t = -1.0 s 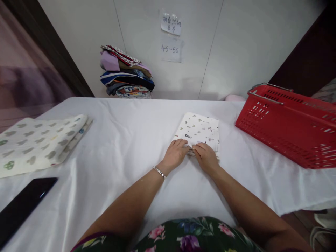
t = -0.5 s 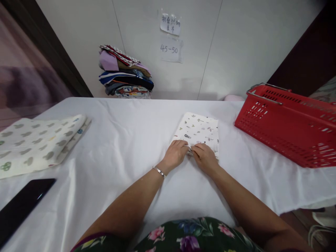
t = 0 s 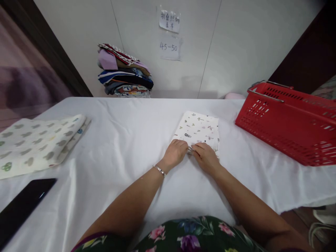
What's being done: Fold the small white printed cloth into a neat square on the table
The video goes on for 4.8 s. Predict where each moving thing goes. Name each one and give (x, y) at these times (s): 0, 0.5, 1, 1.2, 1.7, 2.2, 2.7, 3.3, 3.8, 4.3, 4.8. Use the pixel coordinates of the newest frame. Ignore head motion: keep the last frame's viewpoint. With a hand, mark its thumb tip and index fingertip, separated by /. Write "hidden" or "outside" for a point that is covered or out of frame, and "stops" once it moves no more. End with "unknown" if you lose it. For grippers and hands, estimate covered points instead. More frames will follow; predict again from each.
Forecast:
small white printed cloth: (198, 132) (198, 133) (198, 131) (198, 132) (198, 132) (197, 132) (198, 131) (198, 133) (205, 140) (208, 138) (208, 137)
left hand: (187, 148)/(187, 150) (186, 150)/(191, 147) (185, 148)/(188, 147) (185, 149)/(188, 148) (181, 146)/(182, 147) (178, 147)/(182, 146) (183, 149)/(188, 146) (179, 147)/(180, 143) (198, 168)/(199, 163) (192, 162)/(196, 161) (184, 120)/(180, 117)
right hand: (194, 152)/(191, 151) (197, 150)/(191, 147) (195, 151)/(191, 149) (194, 151)/(191, 149) (195, 151)/(191, 149) (199, 152)/(195, 150) (198, 153)/(192, 148) (202, 156)/(194, 150) (237, 160)/(226, 152) (193, 165)/(190, 151) (193, 170)/(188, 156)

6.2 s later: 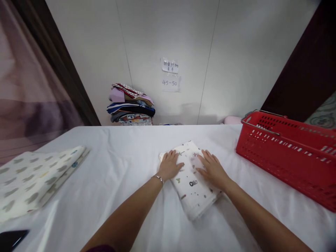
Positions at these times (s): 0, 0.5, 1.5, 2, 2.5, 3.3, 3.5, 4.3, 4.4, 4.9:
small white printed cloth: (191, 177) (191, 176) (192, 178) (193, 175) (181, 166) (182, 162) (182, 163) stops
left hand: (182, 164)/(179, 155) (183, 158)/(178, 150) (183, 159)/(177, 150) (170, 155)/(161, 150) (162, 145)/(157, 139) (190, 189)/(188, 178) (202, 190)/(200, 179) (213, 183)/(211, 177) (214, 182)/(210, 177) (211, 177)/(209, 179)
right hand: (198, 172)/(197, 160) (200, 171)/(201, 161) (189, 157)/(188, 149) (211, 169)/(211, 159) (202, 169)/(204, 158) (207, 170)/(205, 168) (210, 170)/(211, 177) (215, 177)/(219, 180) stops

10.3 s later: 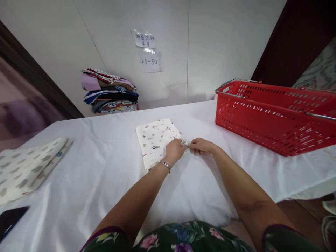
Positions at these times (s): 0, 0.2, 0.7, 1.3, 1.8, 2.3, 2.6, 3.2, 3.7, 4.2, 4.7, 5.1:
small white printed cloth: (159, 140) (159, 140) (159, 140) (160, 140) (160, 142) (161, 141) (161, 142) (158, 142) (158, 144) (163, 146) (165, 147) (162, 146)
left hand: (183, 145)/(181, 146) (184, 147)/(183, 146) (184, 147)/(182, 145) (184, 147)/(183, 145) (185, 152)/(185, 148) (167, 159)/(168, 155) (154, 169)/(157, 158) (160, 160)/(159, 150) (153, 137)/(151, 133) (152, 133)/(147, 128) stops
right hand: (187, 148)/(192, 150) (188, 148)/(191, 149) (189, 144)/(191, 147) (188, 148)/(191, 148) (187, 142)/(186, 145) (187, 146)/(185, 144) (187, 146)/(186, 144) (175, 154)/(174, 146) (163, 143)/(163, 133) (163, 139)/(165, 131) (159, 131)/(162, 125) (172, 147)/(171, 138)

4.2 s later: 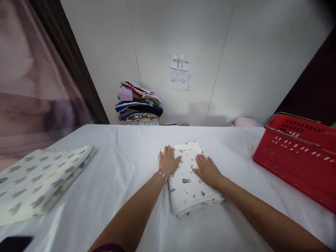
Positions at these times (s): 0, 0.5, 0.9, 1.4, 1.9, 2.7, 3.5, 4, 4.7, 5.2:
small white printed cloth: (191, 176) (192, 178) (191, 177) (191, 176) (203, 184) (205, 184) (204, 181) (206, 187) (205, 187) (203, 187)
left hand: (180, 156)/(173, 148) (180, 156)/(174, 148) (180, 157)/(174, 148) (170, 148)/(170, 149) (168, 176)/(166, 170) (190, 166)/(185, 154) (178, 163)/(175, 160) (179, 166)/(175, 165) (181, 157)/(177, 154) (192, 165)/(185, 156)
right hand: (193, 169)/(194, 158) (187, 156)/(189, 148) (206, 183)/(202, 168) (217, 185)/(216, 171) (220, 167)/(217, 156) (211, 173)/(214, 161) (223, 219)/(216, 198) (222, 220)/(216, 195) (216, 208)/(209, 187) (213, 169)/(215, 159)

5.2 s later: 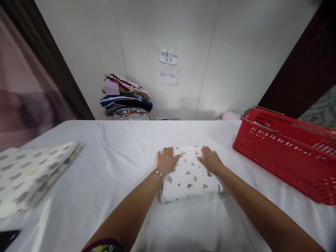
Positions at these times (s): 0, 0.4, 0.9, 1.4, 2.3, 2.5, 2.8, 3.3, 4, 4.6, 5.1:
small white printed cloth: (190, 174) (190, 173) (190, 174) (191, 173) (192, 172) (191, 175) (190, 173) (190, 173) (191, 173) (192, 178) (194, 180)
left hand: (179, 155)/(173, 148) (179, 155)/(174, 148) (178, 156)/(172, 151) (172, 153)/(170, 155) (163, 161)/(164, 164) (159, 162)/(162, 163) (153, 168)/(156, 162) (154, 168)/(157, 164) (159, 169)/(161, 163) (162, 182)/(161, 189) (169, 176)/(169, 175)
right hand: (199, 157)/(201, 149) (209, 167)/(210, 158) (215, 170)/(215, 161) (220, 178)/(219, 167) (187, 195)/(184, 181) (186, 198)/(182, 186) (177, 212)/(174, 198) (181, 214)/(172, 200) (181, 213)/(172, 199) (211, 219)/(198, 209) (181, 177)/(175, 169)

